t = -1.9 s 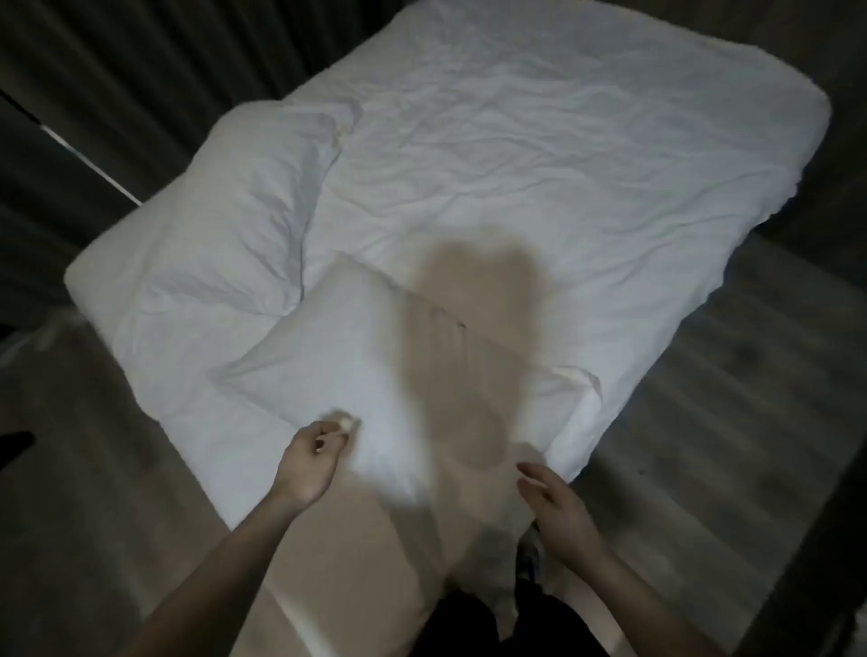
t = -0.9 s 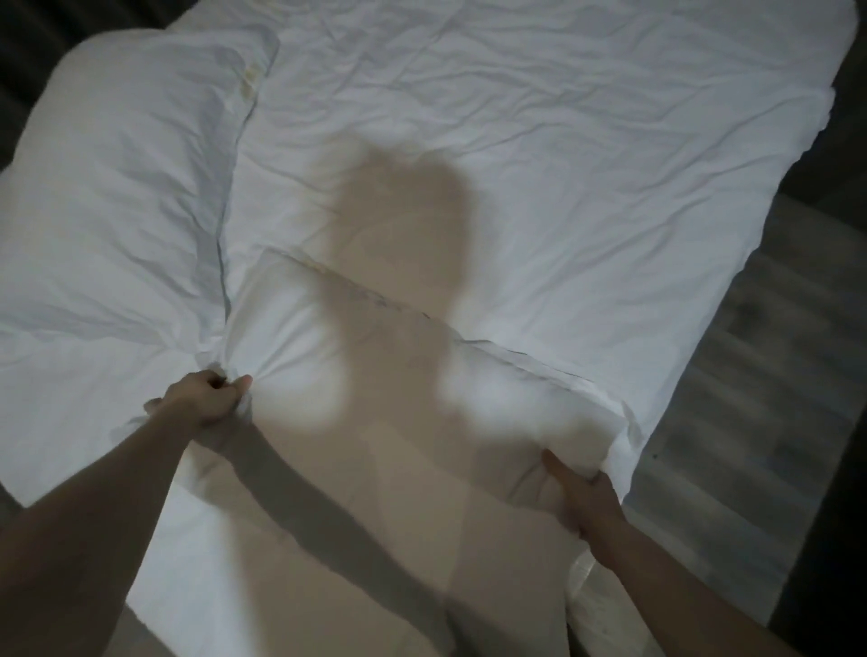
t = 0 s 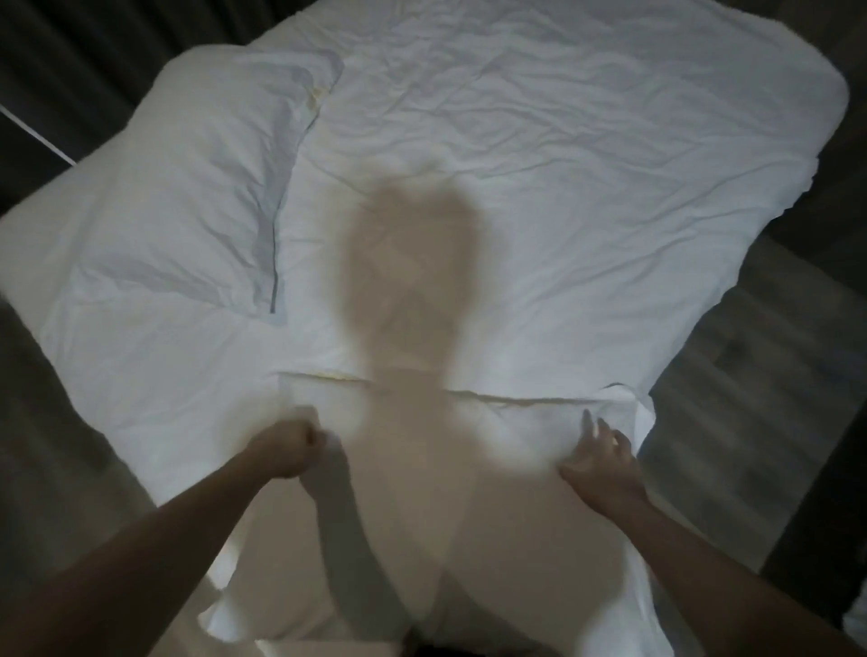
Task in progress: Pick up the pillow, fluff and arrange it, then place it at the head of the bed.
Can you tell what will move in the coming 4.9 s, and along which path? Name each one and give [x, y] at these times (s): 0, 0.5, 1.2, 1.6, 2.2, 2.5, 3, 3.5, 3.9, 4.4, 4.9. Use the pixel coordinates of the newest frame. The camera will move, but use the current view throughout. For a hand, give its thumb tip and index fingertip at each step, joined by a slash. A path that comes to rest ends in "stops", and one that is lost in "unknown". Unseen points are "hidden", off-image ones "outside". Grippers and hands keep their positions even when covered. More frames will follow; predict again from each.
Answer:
white pillow: [433, 515] [443, 507] [704, 332] outside outside outside outside outside outside outside outside
left hand: [323, 435]/[308, 453] [374, 449]/[353, 420] [579, 294]/[529, 225] [808, 172]/[799, 117] outside outside outside outside outside outside outside
right hand: [558, 466]/[593, 417] [521, 460]/[543, 443] [816, 339]/[826, 315] outside outside outside outside outside outside outside outside

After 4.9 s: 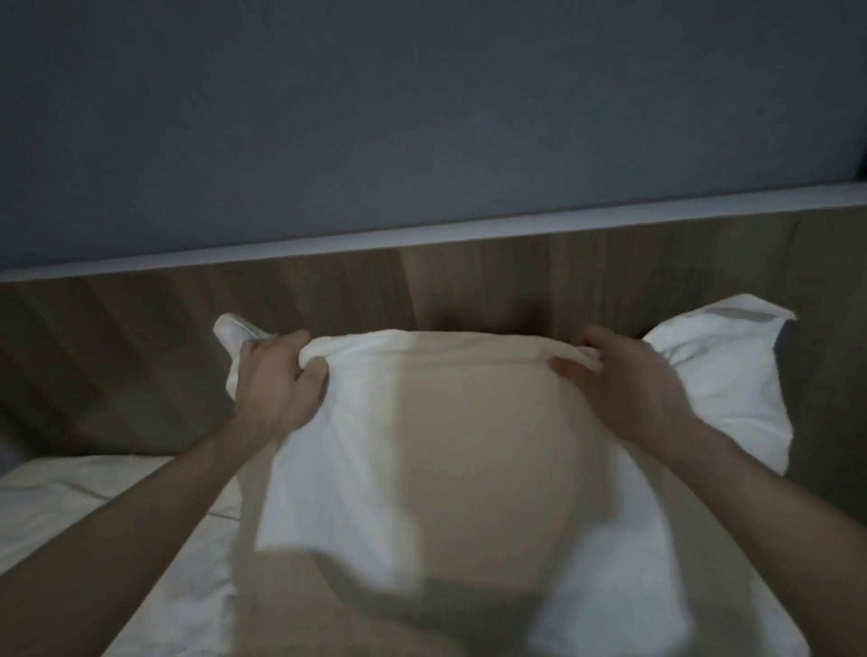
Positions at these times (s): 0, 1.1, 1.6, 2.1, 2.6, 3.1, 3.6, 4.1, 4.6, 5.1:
white pillow: [481, 488] [467, 469] [468, 438] [482, 444] [458, 454] [474, 463] [471, 466] [466, 468] [476, 454] [488, 452]
left hand: [319, 357]/[304, 370] [267, 350]/[269, 355] [252, 281]/[255, 282] [261, 354]/[258, 381] [244, 376]/[249, 387] [260, 378]/[261, 389] [268, 380]/[252, 366] [415, 326]/[411, 331] [419, 296]/[411, 291] [265, 324]/[254, 313]
right hand: [553, 359]/[578, 367] [531, 343]/[532, 348] [554, 282]/[548, 289] [688, 355]/[751, 334] [677, 348]/[684, 355] [684, 377]/[708, 391] [683, 381]/[740, 365] [650, 335]/[653, 345] [687, 324]/[679, 335] [565, 369]/[565, 332]

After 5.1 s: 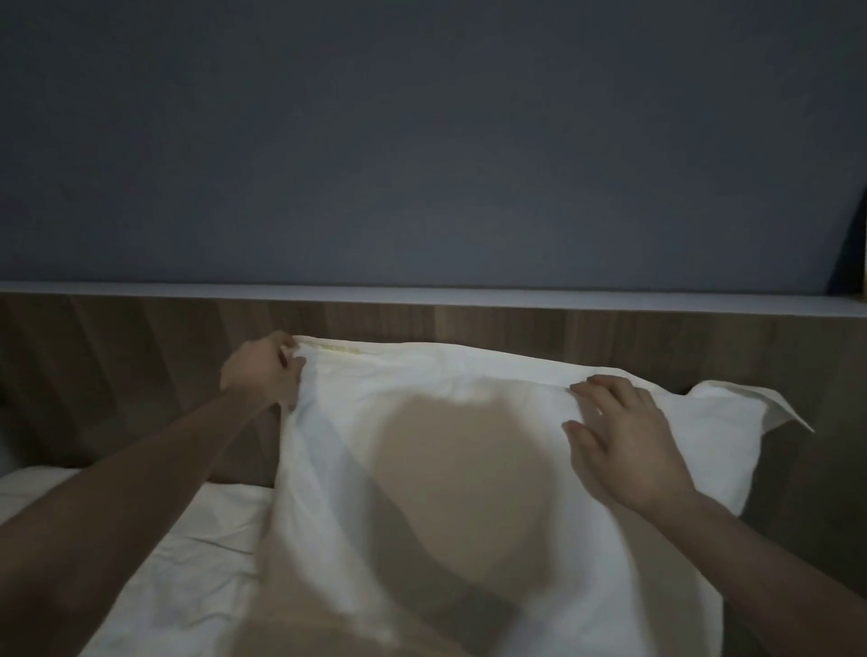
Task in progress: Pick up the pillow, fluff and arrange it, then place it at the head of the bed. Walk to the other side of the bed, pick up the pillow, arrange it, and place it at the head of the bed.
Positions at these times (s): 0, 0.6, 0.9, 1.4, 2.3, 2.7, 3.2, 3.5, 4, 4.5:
white pillow: [494, 501] [487, 502] [477, 489] [480, 497] [471, 525] [455, 503] stops
left hand: [302, 358]/[293, 347] [304, 446]/[297, 470] [307, 460]/[298, 484] unknown
right hand: [575, 428]/[576, 395] [695, 555]/[764, 553] [696, 571]/[698, 595] [717, 542]/[708, 566] [736, 546]/[726, 520] [774, 498]/[741, 493] outside unknown

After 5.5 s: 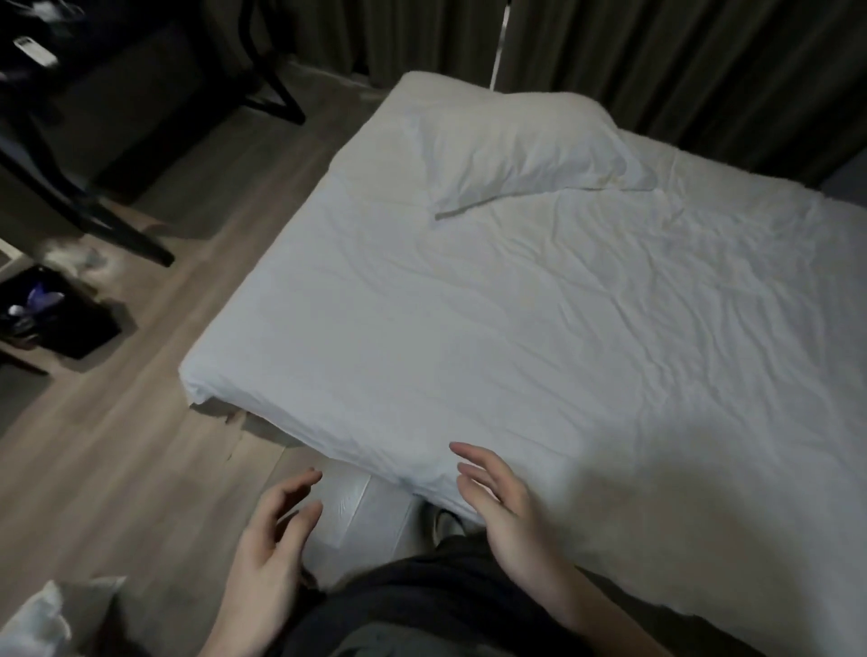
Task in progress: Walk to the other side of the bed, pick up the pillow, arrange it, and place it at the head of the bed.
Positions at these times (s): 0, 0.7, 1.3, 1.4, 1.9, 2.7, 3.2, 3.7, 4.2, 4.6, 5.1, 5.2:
left hand: [319, 504]/[324, 478] [114, 358]/[126, 340] [91, 212]/[102, 190] [99, 191]/[118, 176] [57, 121]/[73, 114] [155, 28]/[166, 28] outside outside outside outside outside outside
right hand: [457, 479]/[449, 449] [225, 416]/[229, 386] [173, 244]/[181, 220] [172, 236]/[188, 219] [64, 151]/[82, 136] [166, 64]/[180, 55] [250, 14]/[261, 4] outside outside outside outside outside

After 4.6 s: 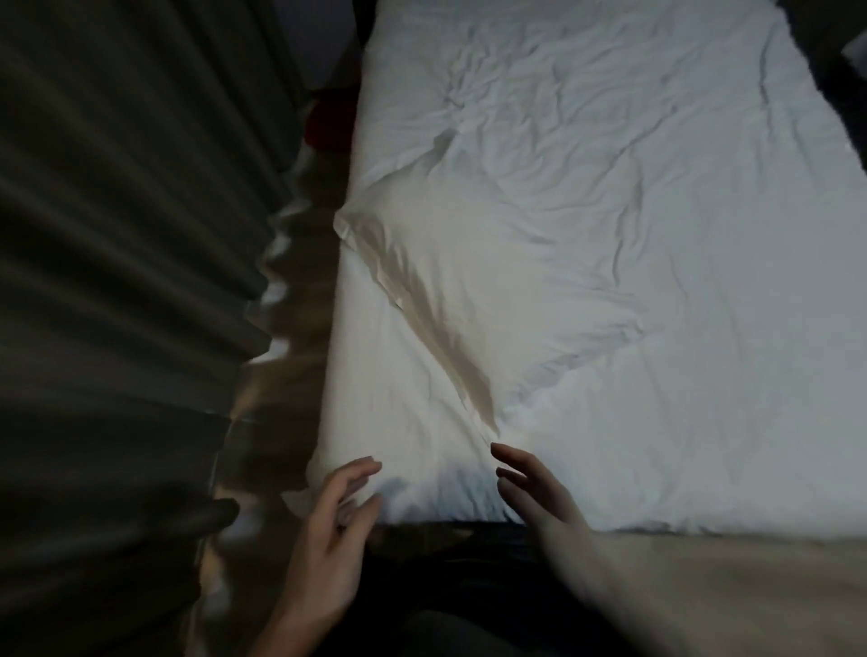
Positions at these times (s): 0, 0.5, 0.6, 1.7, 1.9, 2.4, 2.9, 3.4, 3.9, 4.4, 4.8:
white pillow: [474, 282] [474, 282] [474, 282] [474, 282] [474, 282] [474, 282] [471, 289] [473, 276] [394, 259] [366, 264] [354, 229]
left hand: [384, 493]/[381, 467] [272, 430]/[286, 411] [276, 419]/[286, 401] [255, 202]/[276, 202] [298, 201]/[309, 197] [390, 176]/[392, 177] [438, 167]/[418, 160] [423, 164]/[417, 161] [310, 157]/[318, 140] [241, 147]/[250, 134] [230, 96]/[240, 51]
right hand: [498, 483]/[490, 449] [388, 509]/[394, 472] [383, 491]/[390, 457] [324, 284]/[344, 268] [350, 286]/[369, 273] [430, 253]/[444, 250] [458, 264]/[477, 276] [455, 257]/[486, 270] [445, 187]/[482, 166] [384, 196]/[370, 193] [316, 158]/[309, 157]

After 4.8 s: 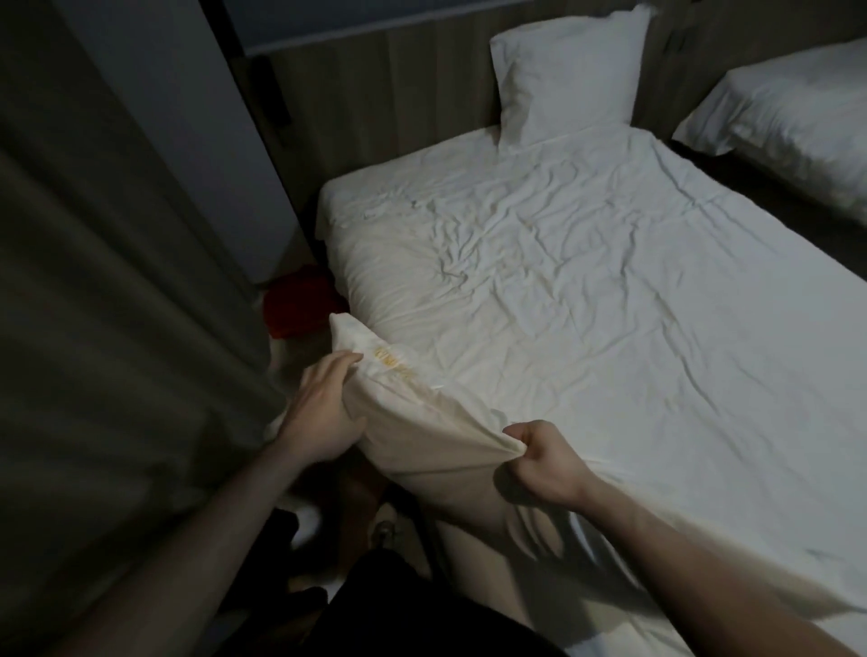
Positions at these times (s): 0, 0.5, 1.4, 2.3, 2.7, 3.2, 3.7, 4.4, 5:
white pillow: [501, 481] [429, 418] [369, 268] [325, 196] [328, 170] [354, 134] [371, 132] [377, 141] [387, 146]
left hand: [367, 417]/[357, 359] [300, 322]/[331, 292] [252, 188]/[240, 193] [247, 55]/[244, 60] [235, 52]/[232, 55] [272, 73]/[270, 79] [302, 70]/[300, 75] [317, 137]/[298, 125] [330, 137]/[317, 145]
right hand: [523, 466]/[517, 470] [428, 369]/[424, 367] [400, 221]/[398, 207] [371, 164]/[378, 166] [380, 119]/[387, 124] [395, 69]/[401, 73] [401, 64]/[413, 70] [413, 114]/[419, 105] [446, 101]/[465, 114]

